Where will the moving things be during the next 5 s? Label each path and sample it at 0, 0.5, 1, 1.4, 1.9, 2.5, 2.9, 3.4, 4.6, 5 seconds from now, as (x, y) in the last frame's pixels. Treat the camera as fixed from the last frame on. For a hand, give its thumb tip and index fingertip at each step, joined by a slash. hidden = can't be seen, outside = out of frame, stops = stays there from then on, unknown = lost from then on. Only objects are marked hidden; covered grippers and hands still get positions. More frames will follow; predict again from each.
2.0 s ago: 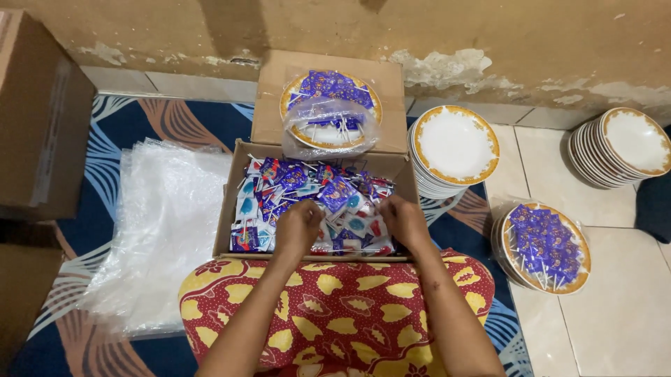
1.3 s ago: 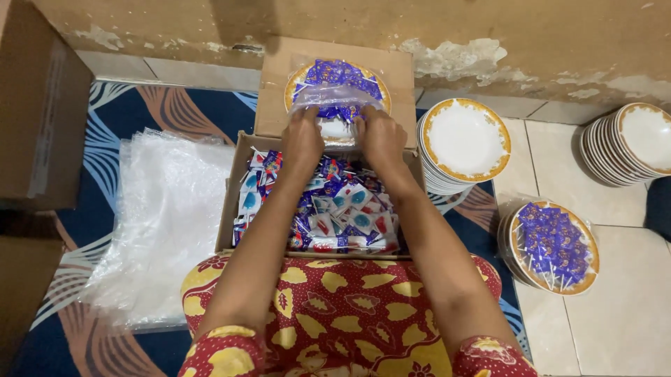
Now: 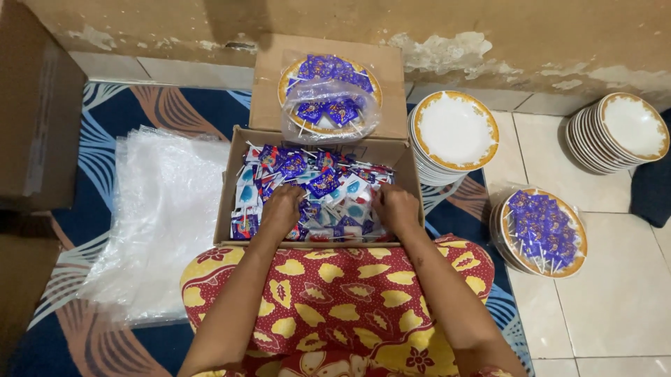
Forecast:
clear plastic bag: (330, 105) (330, 105) (330, 105) (330, 105) (330, 105) (330, 105) (332, 97) (330, 108) (330, 125) (330, 125)
purple-wrapped lollipop: (323, 183) (321, 184) (309, 139) (316, 110) hidden hidden hidden hidden hidden hidden
purple-wrapped lollipop: hidden (368, 194) (370, 148) (338, 117) (334, 108) hidden hidden hidden hidden hidden
left hand: (301, 200)/(303, 199) (300, 200)/(304, 199) (297, 166)/(298, 165) (307, 126)/(309, 119) (323, 114)/(322, 117) (331, 118)/(330, 120) (305, 125)/(302, 122) (289, 148)/(283, 135) (278, 168)/(273, 172) (280, 173)/(277, 173)
right hand: (376, 197)/(381, 197) (379, 213)/(380, 213) (385, 167)/(389, 172) (350, 128)/(350, 126) (340, 117)/(342, 118) (340, 125)/(339, 120) (381, 130)/(380, 124) (371, 145)/(374, 132) (383, 171)/(382, 166) (381, 164)/(379, 165)

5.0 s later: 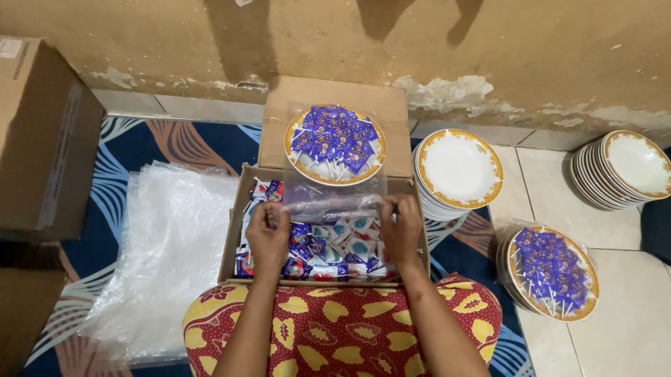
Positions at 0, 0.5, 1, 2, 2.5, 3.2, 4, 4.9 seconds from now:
clear plastic bag: (334, 164) (336, 168) (335, 171) (334, 178) (336, 181) (335, 182) (336, 191) (337, 163)
left hand: (284, 211)/(282, 211) (281, 214)/(278, 225) (279, 213)/(275, 227) (271, 236)/(276, 236) (269, 240)/(274, 238) (269, 244)/(269, 230) (280, 217)/(266, 190) (320, 183)/(308, 167)
right hand: (384, 202)/(382, 203) (392, 209)/(387, 211) (383, 212)/(383, 204) (388, 230)/(387, 211) (401, 231)/(403, 231) (402, 237)/(404, 235) (405, 217)/(412, 202) (365, 178)/(368, 177)

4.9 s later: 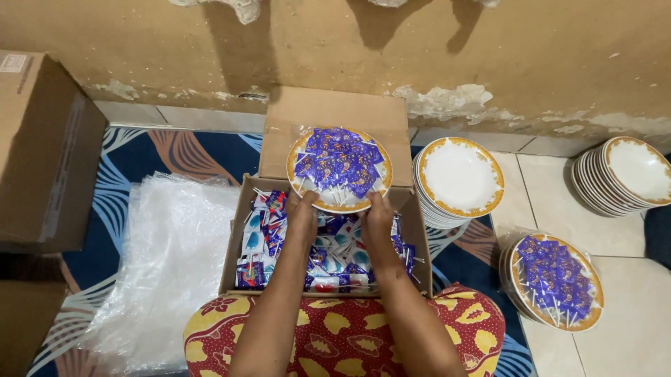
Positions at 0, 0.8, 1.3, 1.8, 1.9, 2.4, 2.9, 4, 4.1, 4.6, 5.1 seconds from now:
gold-rimmed plate of purple lollipops: (339, 170) (370, 199) (386, 221) (393, 229) (393, 229) (412, 223) (490, 242) (566, 273) stops
clear plastic bag: (339, 173) (369, 198) (384, 218) (391, 227) (391, 228) (408, 224) (484, 243) (563, 274) stops
left hand: (322, 193)/(309, 177) (336, 240)/(327, 197) (330, 218)/(296, 184) (329, 205)/(358, 205) (330, 203)/(359, 203) (352, 193)/(374, 197) (436, 187)/(457, 202) (547, 231)/(545, 242) (547, 229)/(543, 239) (551, 227)/(528, 230) (414, 173)/(410, 153)
right hand: (366, 188)/(369, 187) (426, 232)/(412, 195) (439, 248)/(428, 210) (449, 255)/(433, 225) (445, 257)/(430, 231) (531, 219)/(528, 193) (561, 246)/(551, 212) (616, 281)/(612, 273) (612, 277)/(616, 270) (618, 281)/(618, 276) (497, 201)/(505, 193)

